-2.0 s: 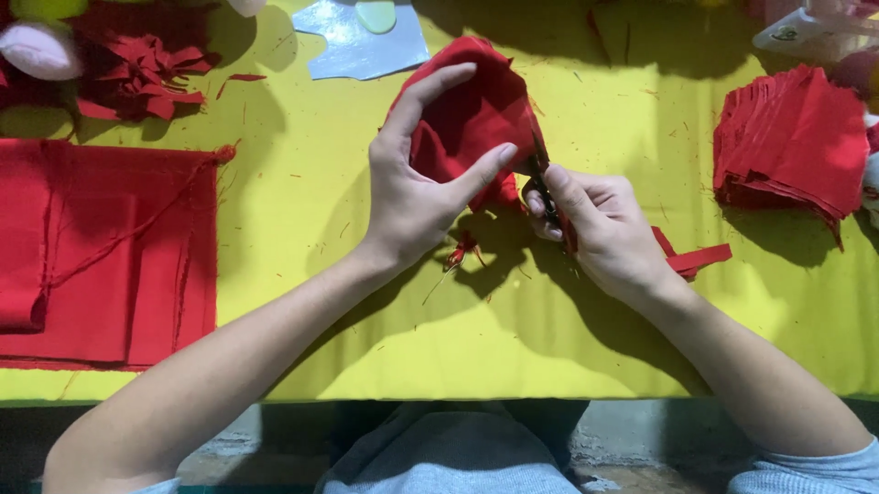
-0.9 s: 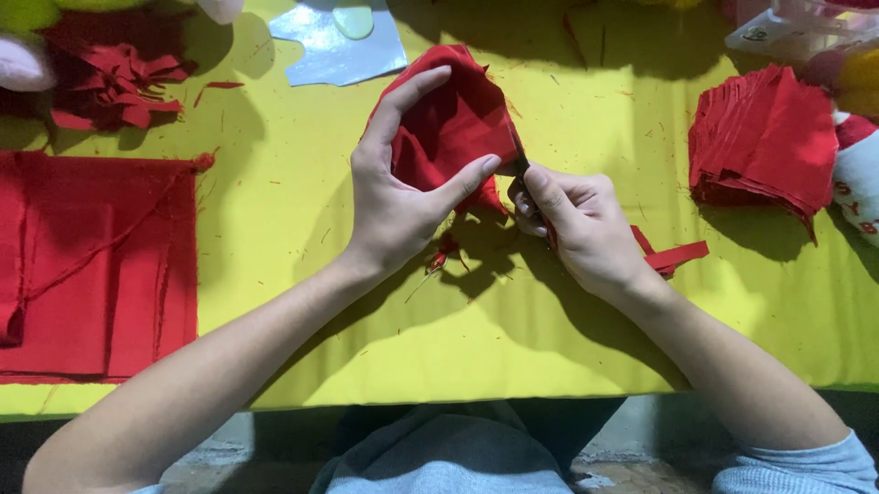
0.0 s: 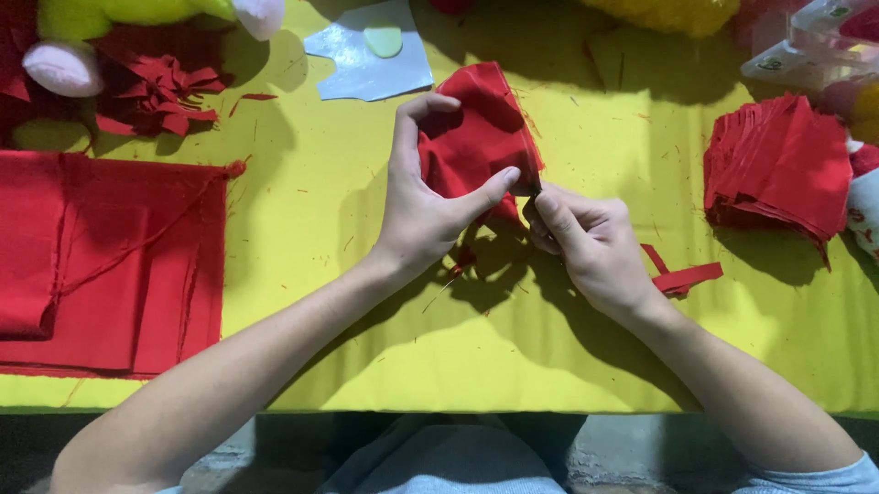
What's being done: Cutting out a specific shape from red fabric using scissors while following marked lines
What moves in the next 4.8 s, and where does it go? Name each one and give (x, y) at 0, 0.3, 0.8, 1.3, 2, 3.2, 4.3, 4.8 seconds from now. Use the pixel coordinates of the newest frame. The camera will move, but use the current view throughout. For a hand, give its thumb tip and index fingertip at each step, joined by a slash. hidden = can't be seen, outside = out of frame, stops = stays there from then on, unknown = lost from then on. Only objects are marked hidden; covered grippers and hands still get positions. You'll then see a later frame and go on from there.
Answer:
left hand: (511, 172)/(457, 110) (514, 175)/(456, 122) (516, 174)/(462, 126) (516, 173)/(463, 128) (508, 170)/(459, 126) (513, 172)/(461, 127) (523, 184)/(469, 138) (529, 189)/(476, 139)
right hand: (543, 199)/(507, 202) (541, 199)/(543, 240) (541, 204)/(540, 237) (540, 202)/(525, 211) (537, 201)/(524, 212) (540, 198)/(529, 225) (544, 195)/(553, 238) (548, 191)/(554, 234)

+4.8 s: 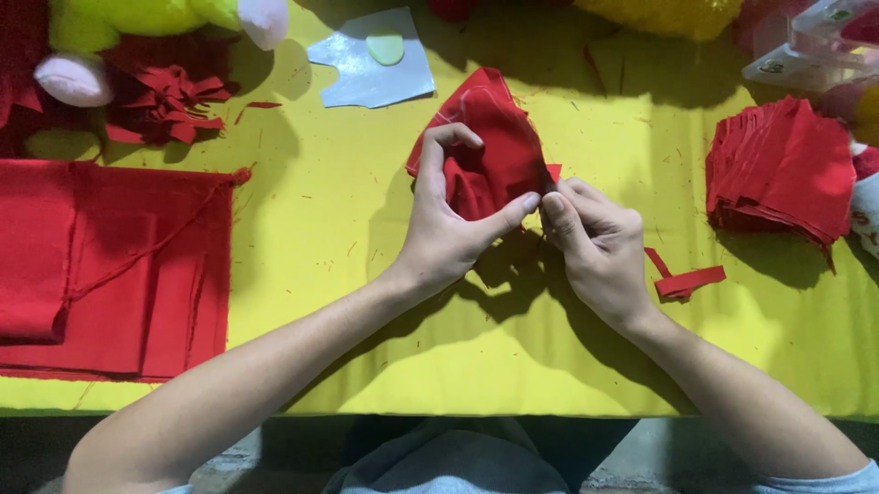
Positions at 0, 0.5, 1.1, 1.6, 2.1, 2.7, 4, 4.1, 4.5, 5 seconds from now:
left hand: (531, 196)/(478, 147) (533, 201)/(480, 151) (536, 208)/(490, 156) (536, 199)/(496, 162) (515, 176)/(507, 145) (527, 185)/(511, 150) (537, 197)/(522, 157) (537, 198)/(525, 158) (538, 200)/(523, 156) (507, 175)/(479, 85)
right hand: (550, 198)/(556, 240) (552, 194)/(557, 243) (552, 195)/(564, 246) (555, 193)/(566, 245) (551, 195)/(539, 234) (554, 195)/(539, 227) (557, 190)/(550, 243) (554, 190)/(551, 246) (557, 190)/(550, 247) (572, 187)/(536, 210)

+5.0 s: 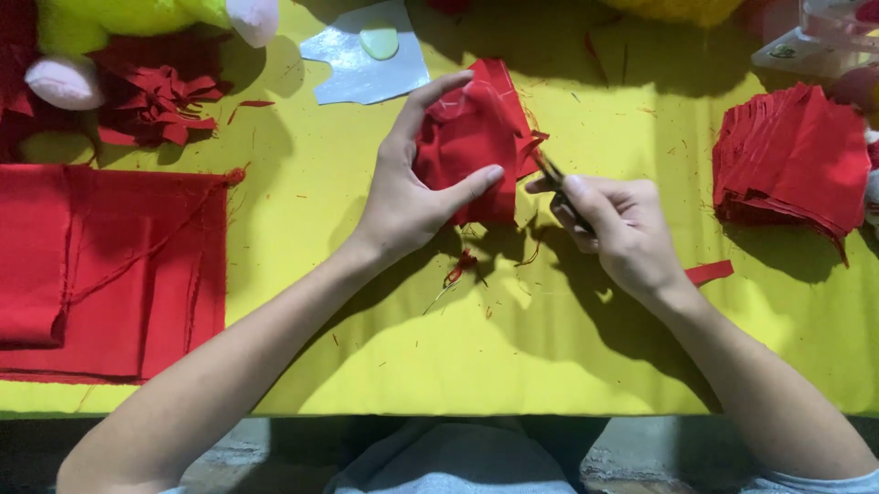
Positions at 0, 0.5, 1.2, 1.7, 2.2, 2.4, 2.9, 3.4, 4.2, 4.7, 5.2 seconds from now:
red fabric piece with chalk lines: (475, 143) (483, 147) (481, 144) (488, 146) (492, 152) (494, 153) (490, 153) (489, 155) (485, 152) stops
black thread snips: (558, 181) (554, 191) (544, 190) (544, 184) (548, 185) (549, 188) (550, 186) (545, 188) (539, 190) stops
left hand: (501, 170)/(470, 77) (509, 183)/(500, 126) (510, 173)/(484, 108) (515, 189)/(497, 114) (518, 198)/(510, 124) (520, 198)/(509, 123) (514, 193)/(499, 113) (513, 194)/(500, 114) (517, 185)/(496, 124) stops
right hand: (569, 181)/(533, 205) (567, 185)/(561, 233) (556, 195)/(527, 213) (553, 194)/(533, 221) (560, 195)/(567, 242) (558, 195)/(571, 244) (562, 194)/(578, 243) (556, 196)/(572, 240) (547, 199)/(555, 238) (546, 197)/(545, 229) (544, 199)/(528, 218)

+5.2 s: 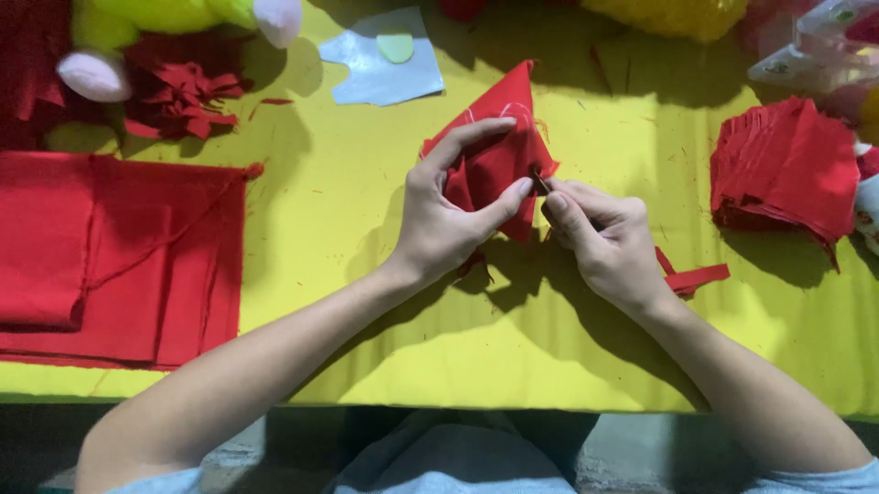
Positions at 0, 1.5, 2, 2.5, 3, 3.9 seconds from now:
red fabric piece with chalk lines: (496, 152) (508, 156) (520, 147) (505, 145) (498, 148) (498, 152)
black thread snips: (543, 187) (588, 168) (602, 158) (598, 145) (579, 155) (581, 153)
left hand: (529, 183)/(511, 123) (519, 182)/(534, 144) (526, 174)/(530, 106) (528, 161)/(519, 130) (528, 174)/(533, 146) (525, 168)/(533, 140)
right hand: (553, 198)/(536, 217) (558, 175)/(547, 170) (569, 172)/(568, 179) (568, 155)/(566, 171) (553, 161)/(550, 172) (556, 163)/(551, 167)

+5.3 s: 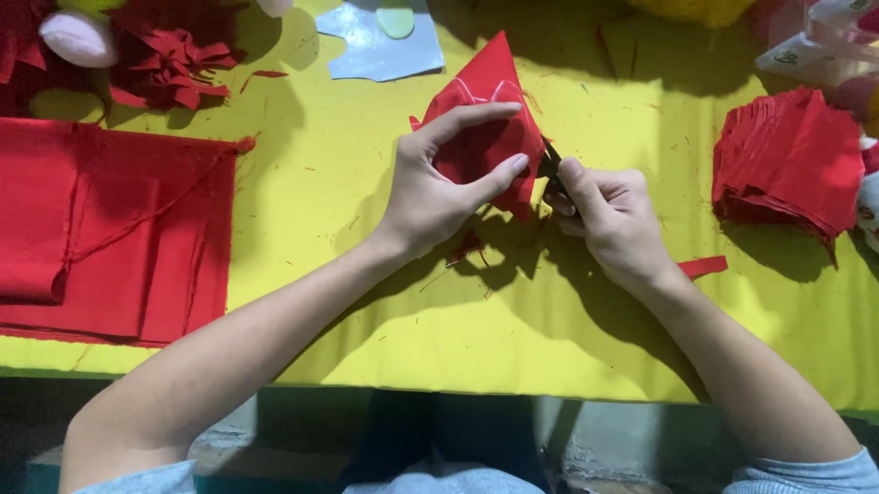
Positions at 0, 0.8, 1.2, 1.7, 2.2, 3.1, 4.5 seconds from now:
left hand: (525, 161)/(515, 110) (514, 153)/(502, 100) (516, 161)/(511, 100) (513, 163)/(509, 104) (516, 160)/(505, 98) (510, 152)/(502, 94) (524, 163)/(515, 96)
right hand: (567, 166)/(588, 217) (558, 176)/(586, 231) (555, 176)/(586, 228) (550, 180)/(555, 222) (547, 182)/(559, 224) (556, 176)/(526, 175) (556, 180)/(528, 190)

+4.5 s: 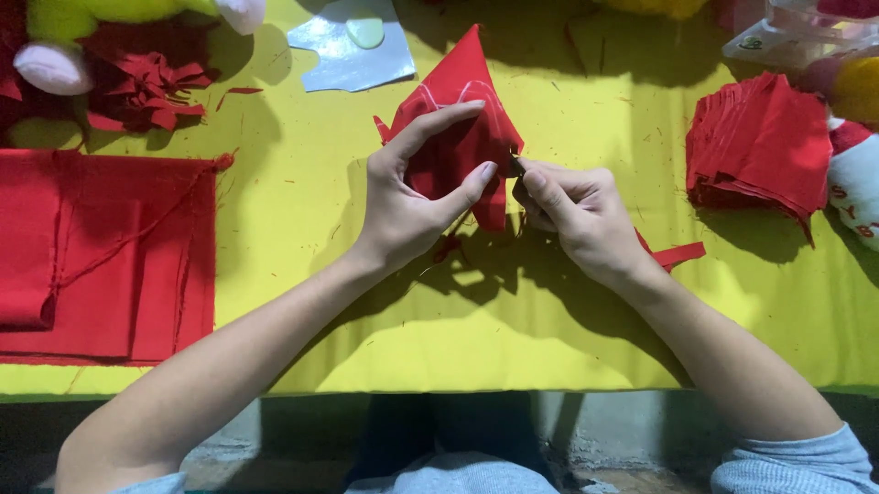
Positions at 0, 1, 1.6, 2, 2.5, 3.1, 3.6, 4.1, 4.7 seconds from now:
black thread snips: (518, 167) (520, 164) (521, 164) (517, 163) (513, 167) (510, 166) (513, 164) (538, 168) (520, 176)
left hand: (494, 164)/(479, 100) (498, 167)/(476, 96) (499, 165)/(476, 92) (493, 161)/(472, 91) (483, 155)/(477, 112) (483, 158)/(478, 112) (478, 150)/(464, 101) (472, 142)/(458, 95) (493, 148)/(474, 100)
right hand: (531, 177)/(505, 188) (526, 178)/(510, 209) (530, 176)/(505, 190) (526, 175)/(527, 215) (523, 181)/(513, 200) (521, 179)/(520, 213) (524, 177)/(533, 219) (551, 185)/(530, 220) (533, 174)/(520, 228)

